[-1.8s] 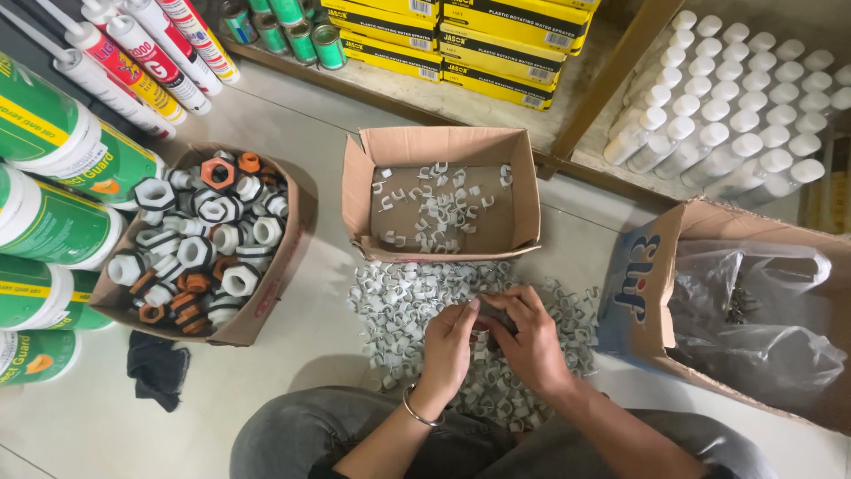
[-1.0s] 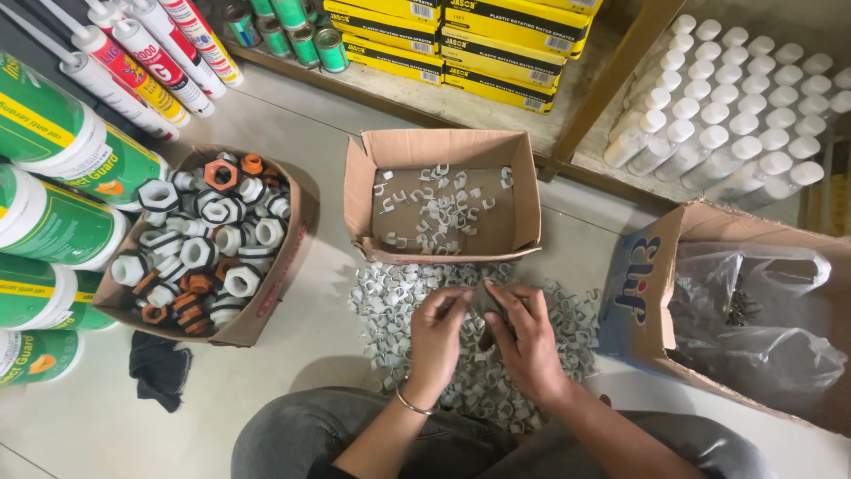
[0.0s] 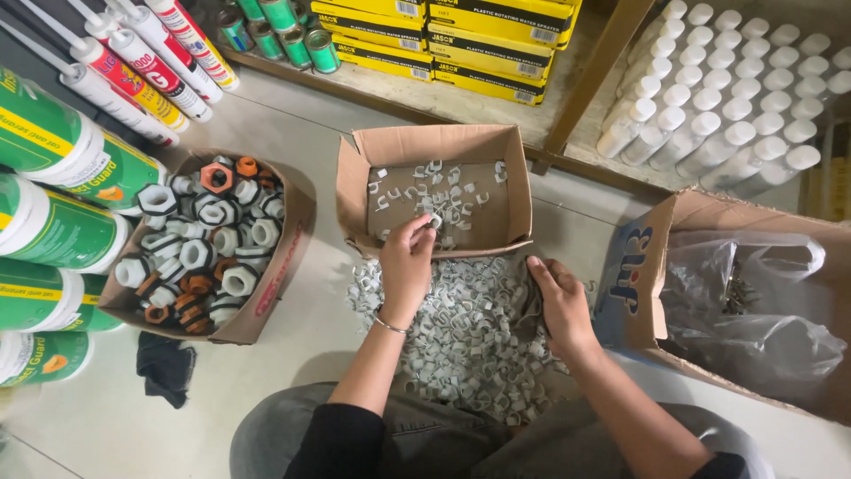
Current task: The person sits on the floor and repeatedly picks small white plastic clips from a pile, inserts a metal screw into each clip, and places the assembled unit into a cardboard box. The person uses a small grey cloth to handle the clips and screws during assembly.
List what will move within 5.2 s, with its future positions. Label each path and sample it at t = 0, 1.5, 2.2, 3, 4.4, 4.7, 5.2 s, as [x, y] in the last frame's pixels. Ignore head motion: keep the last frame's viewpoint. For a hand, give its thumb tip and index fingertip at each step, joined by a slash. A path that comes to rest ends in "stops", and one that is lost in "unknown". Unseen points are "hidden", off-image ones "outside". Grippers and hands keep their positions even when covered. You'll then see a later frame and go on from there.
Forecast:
small grey cloth: [535, 309] [497, 323] [487, 325] [498, 316] [533, 291] [538, 300] [503, 299]
left hand: [433, 233]/[429, 217] [470, 305]/[474, 302] [466, 298]/[471, 296] [468, 298]/[468, 293] [471, 266]/[470, 264] [450, 320]/[444, 316] [459, 307]/[457, 307]
right hand: [533, 256]/[529, 263] [483, 302]/[483, 289] [472, 325]/[475, 312] [481, 313]/[485, 294] [536, 249]/[526, 251] [528, 256]/[520, 258] [482, 305]/[469, 282]

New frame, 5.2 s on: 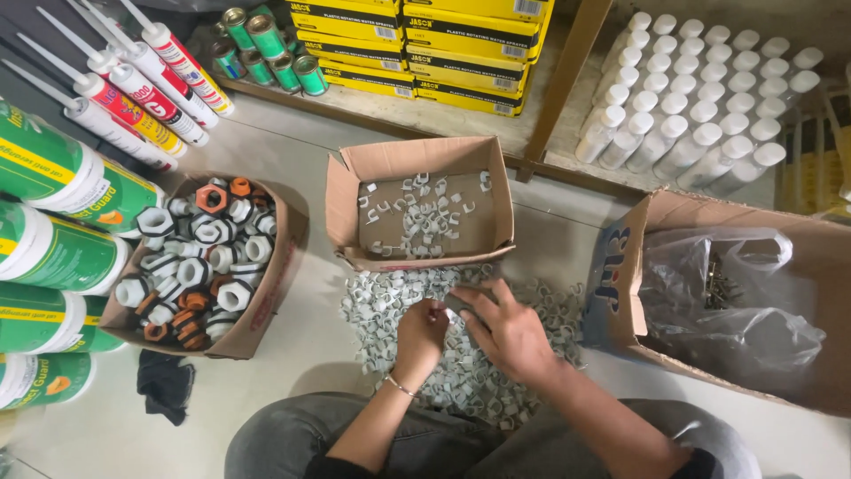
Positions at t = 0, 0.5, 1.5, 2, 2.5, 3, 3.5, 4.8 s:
small grey cloth: [484, 303] [467, 322] [466, 330] [488, 331] [473, 332] [483, 328] [511, 304] [514, 293]
white plastic clip: [448, 314] [446, 316] [451, 309] [454, 301] [456, 313] [454, 300] [415, 252] hidden
left hand: [447, 314]/[446, 315] [455, 321]/[455, 322] [452, 316]/[451, 313] [449, 310]/[453, 302] [446, 314]/[451, 305] [442, 308]/[446, 294] [408, 247]/[410, 236] [429, 320]/[428, 318]
right hand: [464, 310]/[450, 289] [458, 321]/[449, 307] [464, 320]/[457, 297] [480, 297]/[475, 289] [457, 332]/[460, 318] [475, 312]/[474, 289] [487, 277]/[499, 272] [498, 275]/[509, 263]

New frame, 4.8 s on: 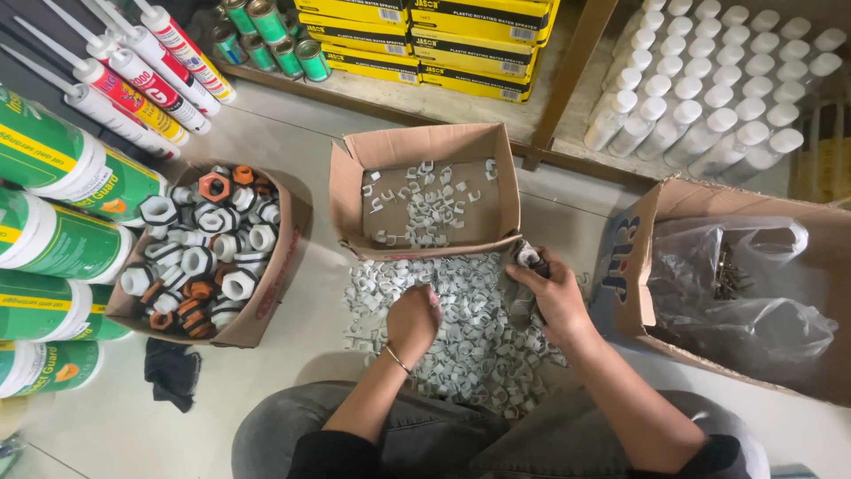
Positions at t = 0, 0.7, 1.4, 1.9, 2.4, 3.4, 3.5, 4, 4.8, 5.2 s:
small grey cloth: [520, 283] [522, 284] [506, 293] [484, 320] [500, 310] [489, 322] [487, 320] [481, 317] [480, 335] [507, 306]
white plastic clip: hidden hidden [456, 318] [472, 294] [471, 292] [478, 292] [477, 290] [462, 293] [455, 295] [439, 239]
left hand: [433, 309]/[432, 308] [440, 319]/[443, 318] [461, 302]/[461, 305] [465, 300]/[468, 298] [470, 302]/[464, 298] [462, 302]/[467, 294] [458, 302]/[465, 292] [453, 298]/[455, 288] [447, 292]/[449, 285] [426, 240]/[424, 230]
right hand: [503, 265]/[515, 253] [503, 268]/[517, 255] [479, 285]/[496, 269] [471, 299]/[475, 298] [506, 272]/[521, 298] [490, 286]/[481, 272] [489, 288]/[479, 278] [468, 308]/[473, 294] [466, 308]/[463, 307] [484, 273]/[498, 271]

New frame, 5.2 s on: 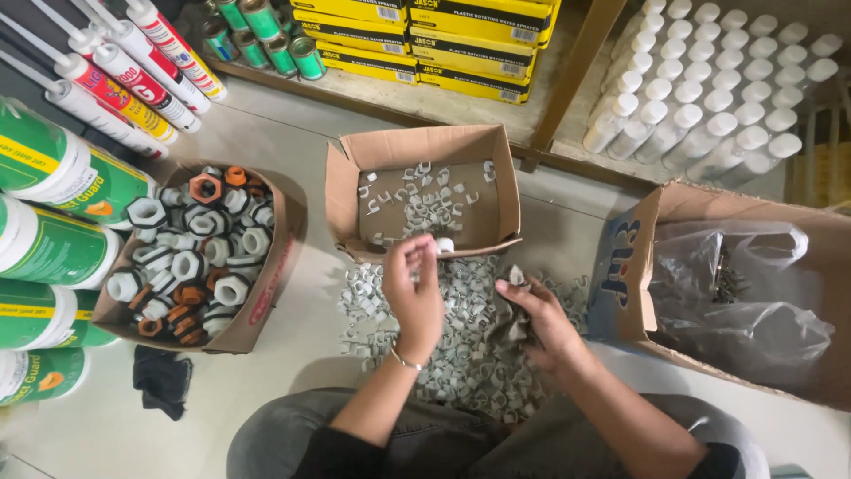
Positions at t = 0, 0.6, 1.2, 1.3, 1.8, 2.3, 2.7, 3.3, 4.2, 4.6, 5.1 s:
small grey cloth: [512, 313] [495, 294] [470, 313] [468, 315] [489, 336] [494, 342] [494, 344] [486, 332] [520, 307] [529, 301] [514, 313]
white plastic clip: hidden hidden hidden hidden [468, 309] [478, 302] [463, 303] [463, 301] [417, 224] hidden hidden
left hand: [431, 246]/[428, 236] [429, 314]/[418, 316] [457, 314]/[462, 307] [455, 314]/[459, 309] [457, 308]/[466, 311] [471, 325]/[478, 311] [449, 311]/[452, 303] [458, 308]/[458, 301] [419, 232]/[415, 233] [429, 326]/[423, 329] [449, 317]/[456, 311]
right hand: [490, 280]/[502, 276] [484, 305]/[482, 275] [462, 320]/[458, 299] [465, 320]/[457, 300] [473, 313]/[466, 304] [479, 299]/[472, 313] [481, 304]/[474, 322] [494, 295]/[465, 296] [482, 285]/[500, 269] [524, 309]/[519, 266] [495, 288]/[502, 271]

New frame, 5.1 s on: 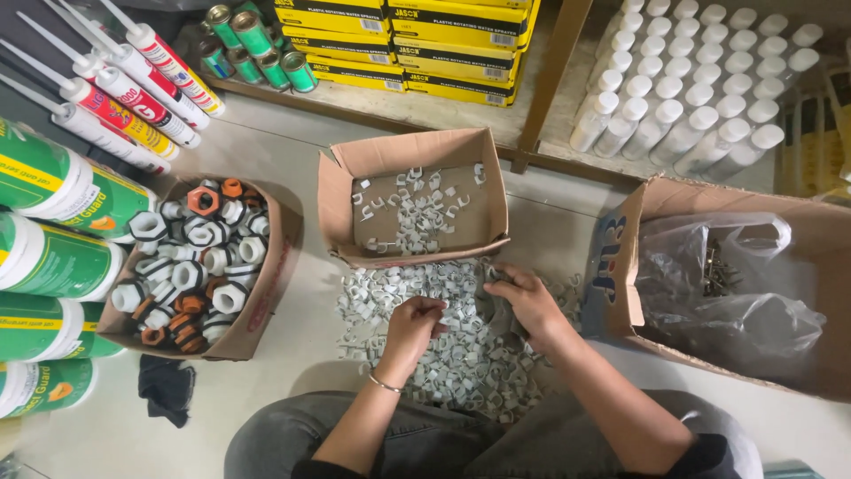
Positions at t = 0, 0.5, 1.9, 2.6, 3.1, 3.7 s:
small grey cloth: [503, 306] [463, 317] [459, 311] [461, 340] [469, 330] [515, 283]
white plastic clip: [448, 319] [448, 307] [439, 309] [433, 306] [453, 303] [416, 228]
left hand: [441, 312]/[447, 306] [447, 310]/[448, 300] [432, 298]/[445, 303] [425, 307]/[431, 304] [438, 304]/[448, 301] [403, 225]/[409, 217]
right hand: [482, 282]/[491, 265] [457, 310]/[446, 289] [448, 328]/[440, 315] [448, 329]/[453, 320] [455, 331]/[454, 316] [501, 271]/[507, 263]

